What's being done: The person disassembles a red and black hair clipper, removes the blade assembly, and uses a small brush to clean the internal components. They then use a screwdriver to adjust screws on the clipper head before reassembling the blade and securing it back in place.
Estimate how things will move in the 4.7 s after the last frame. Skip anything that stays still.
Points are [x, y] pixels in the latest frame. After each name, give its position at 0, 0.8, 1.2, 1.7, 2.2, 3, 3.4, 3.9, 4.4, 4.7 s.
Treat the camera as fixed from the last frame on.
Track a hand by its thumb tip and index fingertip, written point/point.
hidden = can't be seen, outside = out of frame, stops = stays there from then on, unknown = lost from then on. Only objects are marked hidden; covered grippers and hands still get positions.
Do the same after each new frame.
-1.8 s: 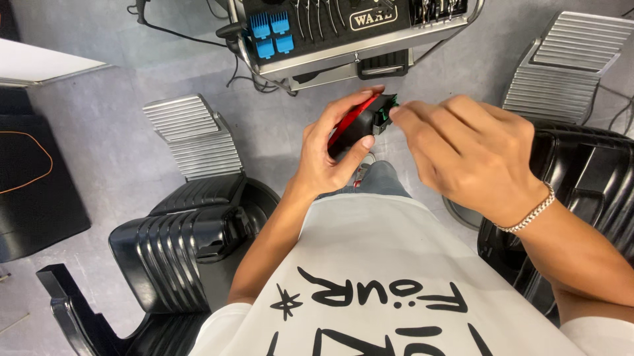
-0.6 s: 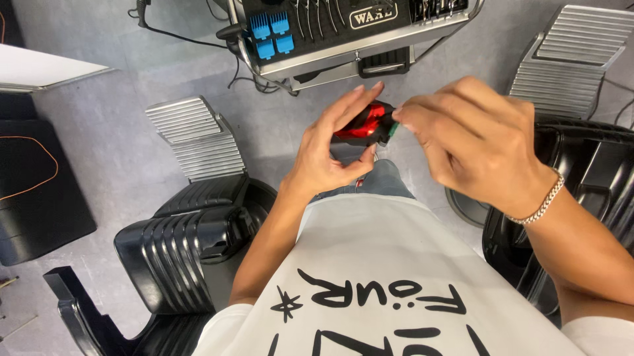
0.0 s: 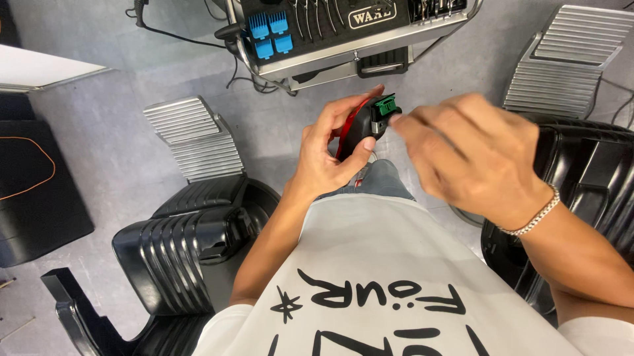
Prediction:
left hand: [373, 140]/[364, 99] [368, 134]/[363, 96] [371, 131]/[363, 94] [370, 129]/[364, 92] [372, 132]/[367, 95] [373, 133]/[367, 96] [360, 133]/[363, 96] [353, 132]/[360, 96] [347, 130]/[357, 93] [352, 130]/[360, 93]
right hand: [416, 124]/[400, 115] [416, 128]/[396, 111] [418, 124]/[404, 106] [411, 119]/[406, 107] [401, 121]/[393, 105] [413, 112]/[406, 98] [415, 109]/[409, 97] [404, 115]/[394, 105] [407, 119]/[395, 107] [396, 135]/[386, 121]

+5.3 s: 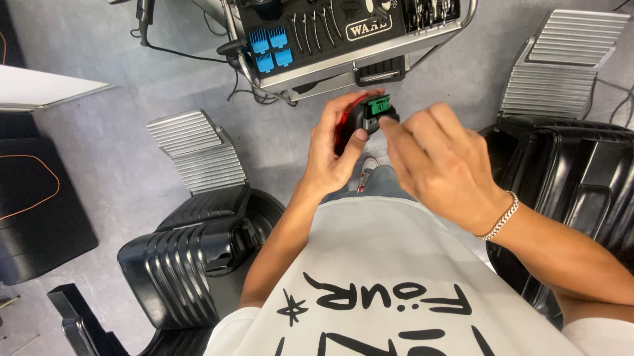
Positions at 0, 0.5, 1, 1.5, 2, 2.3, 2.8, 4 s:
red and black hair clipper: [363, 121] [362, 116] [361, 122] [361, 115] [363, 117] [363, 120] [368, 122] [359, 133]
small black cleaning brush: hidden [402, 100] [392, 94] [396, 95] [400, 97] [403, 97] hidden [401, 124]
left hand: [365, 130]/[365, 93] [361, 125]/[360, 91] [355, 125]/[360, 92] [367, 125]/[361, 92] [369, 127]/[365, 94] [359, 127]/[361, 94] [362, 132]/[367, 98] [343, 119]/[367, 85]
right hand: [393, 137]/[385, 118] [404, 126]/[398, 106] [406, 113]/[400, 99] [396, 126]/[392, 105] [398, 129]/[391, 107] [412, 117]/[407, 100] [410, 119]/[398, 100] [409, 131]/[404, 116]

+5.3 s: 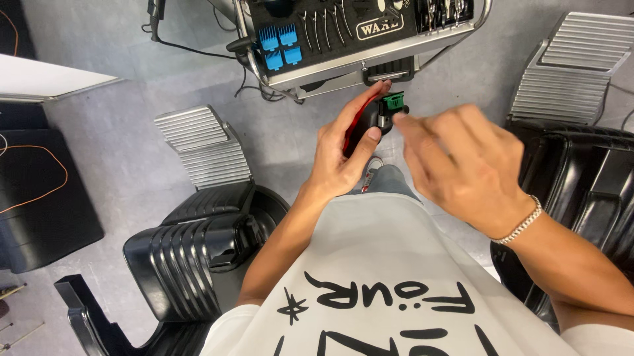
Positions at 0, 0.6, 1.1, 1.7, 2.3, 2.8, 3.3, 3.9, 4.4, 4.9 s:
red and black hair clipper: [373, 119] [372, 122] [358, 138] [363, 148] [371, 139] [380, 131] [370, 131] [375, 132] [374, 131] [371, 139]
small black cleaning brush: hidden [403, 101] [392, 108] [411, 134] [419, 129] [425, 124] [427, 127] [430, 131] [421, 122] [412, 113]
left hand: [377, 126]/[375, 86] [366, 129]/[376, 89] [342, 124]/[372, 91] [350, 131]/[388, 103] [362, 148]/[379, 112] [379, 155]/[384, 96] [373, 152]/[383, 100] [385, 148]/[373, 113] [375, 141]/[368, 111] [369, 136]/[362, 106]
right hand: [417, 129]/[404, 109] [425, 121]/[411, 101] [408, 127]/[396, 111] [415, 140]/[414, 125] [424, 142]/[416, 127] [447, 131]/[433, 119] [429, 145]/[410, 135] [434, 132]/[436, 120] [408, 149]/[398, 137] [417, 137]/[408, 118]

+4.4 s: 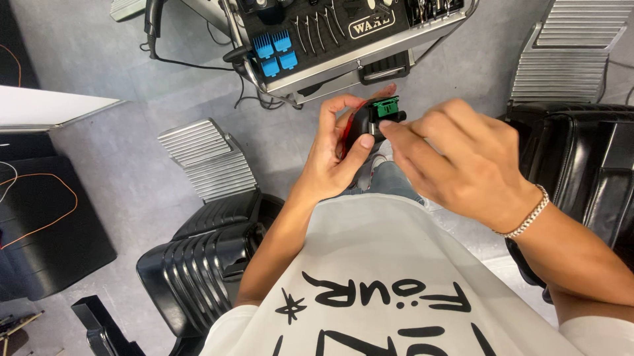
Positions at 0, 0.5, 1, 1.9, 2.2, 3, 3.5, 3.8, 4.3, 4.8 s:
red and black hair clipper: [369, 125] [367, 133] [365, 128] [354, 141] [354, 141] [353, 145] [343, 137] [348, 137] [351, 108] [355, 85]
small black cleaning brush: [412, 108] [402, 100] [398, 100] [376, 123] [408, 123] [412, 103] [396, 98] [415, 56] [375, 8] hidden
left hand: [370, 134]/[361, 104] [364, 131]/[355, 102] [362, 129]/[357, 99] [333, 119]/[357, 91] [332, 114]/[358, 84] [330, 112]/[380, 94] [337, 117]/[347, 92] [335, 110]/[349, 86] [330, 81]/[354, 64] [370, 70]/[349, 45]
right hand: [402, 137]/[389, 124] [410, 125]/[399, 105] [413, 118]/[403, 101] [405, 127]/[397, 118] [416, 129]/[417, 117] [413, 112]/[415, 99] [399, 110]/[398, 98] [402, 50]/[414, 47] [351, 6]/[350, 2] outside

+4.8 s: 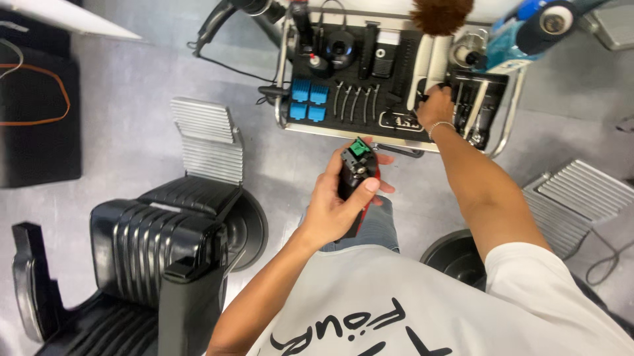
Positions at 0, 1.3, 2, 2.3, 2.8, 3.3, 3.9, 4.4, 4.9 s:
red and black hair clipper: [357, 183] [342, 206] [341, 211] [336, 208] [341, 207] [339, 214] [336, 213] [337, 214] [331, 222]
screwdriver with round black handle: [428, 94] [382, 244] [381, 250] [378, 251] [378, 256] [384, 250] [365, 257] [386, 260] [374, 256]
left hand: [374, 182]/[370, 143] [361, 227]/[350, 169] [364, 231]/[349, 172] [362, 227]/[339, 171] [364, 228]/[344, 170] [354, 228]/[337, 177] [351, 225]/[340, 175] [346, 233]/[342, 180] [353, 237]/[336, 181]
right hand: [406, 85]/[419, 68] [379, 245]/[385, 249] [382, 247]/[384, 252] [378, 250]/[379, 255] [371, 258]/[384, 256] [384, 251]/[379, 247] [379, 264]/[381, 259] [384, 261]/[384, 261] [383, 255]/[374, 267]

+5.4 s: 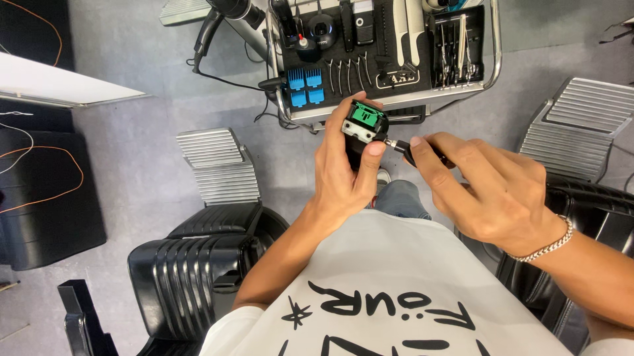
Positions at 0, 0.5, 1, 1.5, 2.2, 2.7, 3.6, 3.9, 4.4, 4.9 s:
right hand: [431, 157]/[422, 143] [423, 154]/[418, 170] [426, 148]/[415, 167] [420, 152]/[414, 165] [419, 151]/[416, 161] [419, 148]/[411, 169] [421, 142]/[415, 158] [414, 143]/[408, 166] [411, 153]/[411, 141] [412, 146]/[409, 158]

